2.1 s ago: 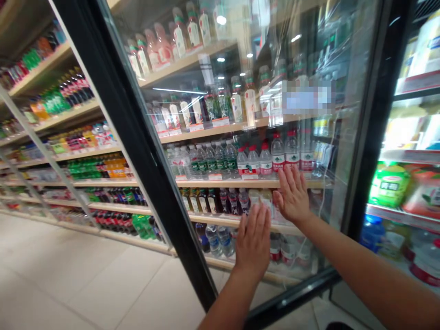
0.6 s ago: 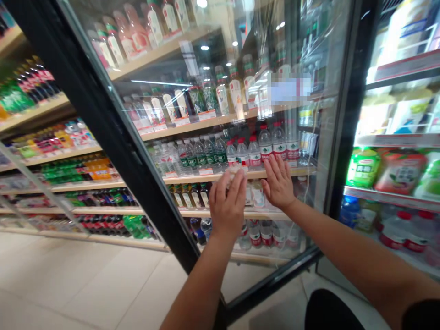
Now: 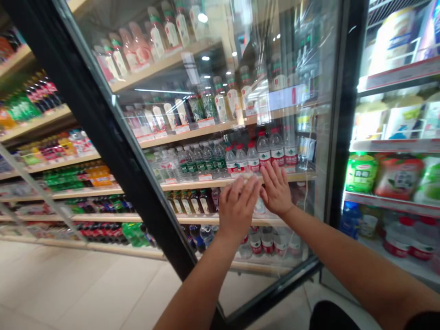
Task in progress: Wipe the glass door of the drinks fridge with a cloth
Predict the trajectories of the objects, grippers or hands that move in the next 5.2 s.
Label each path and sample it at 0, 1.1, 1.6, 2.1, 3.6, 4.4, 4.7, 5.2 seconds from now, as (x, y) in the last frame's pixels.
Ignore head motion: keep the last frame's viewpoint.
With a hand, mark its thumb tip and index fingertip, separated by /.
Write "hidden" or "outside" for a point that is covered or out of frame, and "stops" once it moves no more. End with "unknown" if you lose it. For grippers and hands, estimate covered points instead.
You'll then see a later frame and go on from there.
small crumpled whitish cloth: (246, 180) (220, 166) (241, 201) (229, 201) (237, 173) (231, 212) (228, 216) (226, 192)
left hand: (248, 191)/(257, 178) (231, 192)/(239, 175) (249, 219)/(255, 212) (239, 215)/(245, 208) (227, 197)/(220, 176) (214, 195)/(200, 175) stops
right hand: (259, 187)/(262, 169) (261, 186)/(263, 169) (264, 186)/(264, 168) (262, 186)/(264, 169) (237, 201)/(228, 182) (231, 228)/(219, 228) (233, 224)/(219, 224) (230, 204)/(221, 197)

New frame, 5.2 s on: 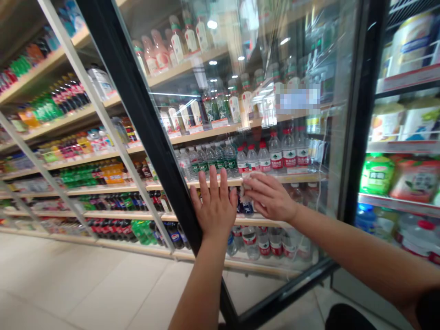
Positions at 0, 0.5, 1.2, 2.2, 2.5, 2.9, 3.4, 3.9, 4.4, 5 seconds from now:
small crumpled whitish cloth: (247, 187) (250, 156) (240, 163) (267, 148) (267, 186) (276, 207) (250, 223) (250, 188) (240, 157) (235, 167)
right hand: (251, 198)/(242, 192) (256, 176)/(247, 164) (246, 169)/(233, 155) (274, 165)/(263, 151) (274, 190)/(262, 183) (282, 214)/(269, 210) (260, 231)/(245, 230) (259, 202)/(246, 194) (249, 173)/(238, 158) (243, 171)/(230, 156)

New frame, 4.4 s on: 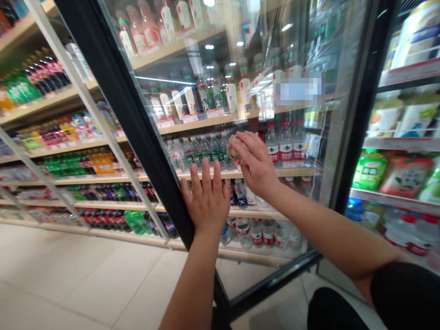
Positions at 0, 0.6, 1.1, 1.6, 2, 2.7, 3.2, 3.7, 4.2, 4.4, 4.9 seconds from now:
small crumpled whitish cloth: (235, 149) (229, 159) (241, 168) (261, 149) (273, 163) (296, 161) (296, 178) (282, 166) (246, 161) (244, 145) (245, 168)
right hand: (244, 166)/(232, 150) (237, 164)/(224, 147) (251, 173)/(238, 162) (268, 161)/(259, 146) (279, 170)/(270, 159) (297, 167)/(298, 150) (296, 179)/(299, 164) (284, 171)/(283, 153) (248, 170)/(243, 151) (247, 164)/(240, 143) (250, 177)/(243, 160)

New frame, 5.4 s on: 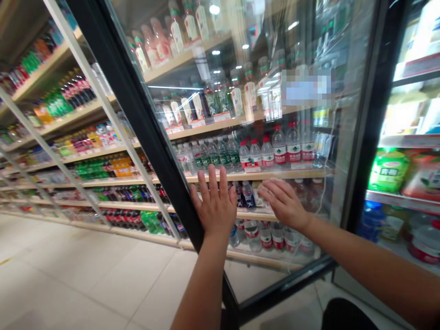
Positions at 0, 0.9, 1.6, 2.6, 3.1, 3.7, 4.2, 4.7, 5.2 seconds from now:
small crumpled whitish cloth: (264, 192) (244, 229) (254, 172) (234, 146) (251, 151) (289, 145) (273, 165) (248, 190) (243, 141)
right hand: (272, 192)/(262, 182) (253, 231)/(240, 225) (261, 187)/(251, 176) (239, 156)/(224, 138) (261, 156)/(247, 140) (294, 159)/(288, 143) (280, 180)/(273, 164) (276, 190)/(277, 166) (286, 177)/(291, 159)

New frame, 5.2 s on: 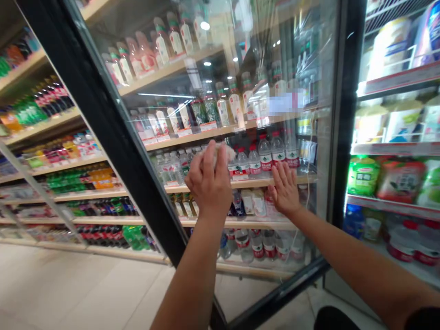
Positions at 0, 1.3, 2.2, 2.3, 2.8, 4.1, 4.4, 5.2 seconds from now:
small crumpled whitish cloth: (223, 154) (223, 164) (250, 201) (254, 206) (252, 204) (263, 165) (249, 170) (237, 185)
left hand: (228, 173)/(228, 152) (232, 184)/(239, 167) (256, 217)/(263, 208) (260, 220)/(266, 212) (252, 214)/(261, 203) (263, 173)/(274, 159) (252, 184)/(261, 169) (241, 204)/(250, 191)

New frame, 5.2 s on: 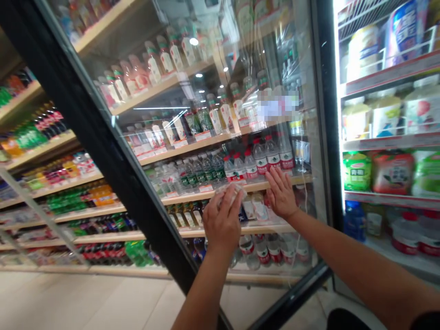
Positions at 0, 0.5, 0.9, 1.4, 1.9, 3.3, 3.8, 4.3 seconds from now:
small crumpled whitish cloth: (232, 192) (237, 200) (223, 195) (228, 187) (249, 187) (243, 232) stops
left hand: (237, 211)/(245, 197) (241, 217)/(250, 204) (227, 212)/(235, 197) (232, 205)/(241, 191) (250, 202)/(258, 185) (220, 212)/(210, 194) stops

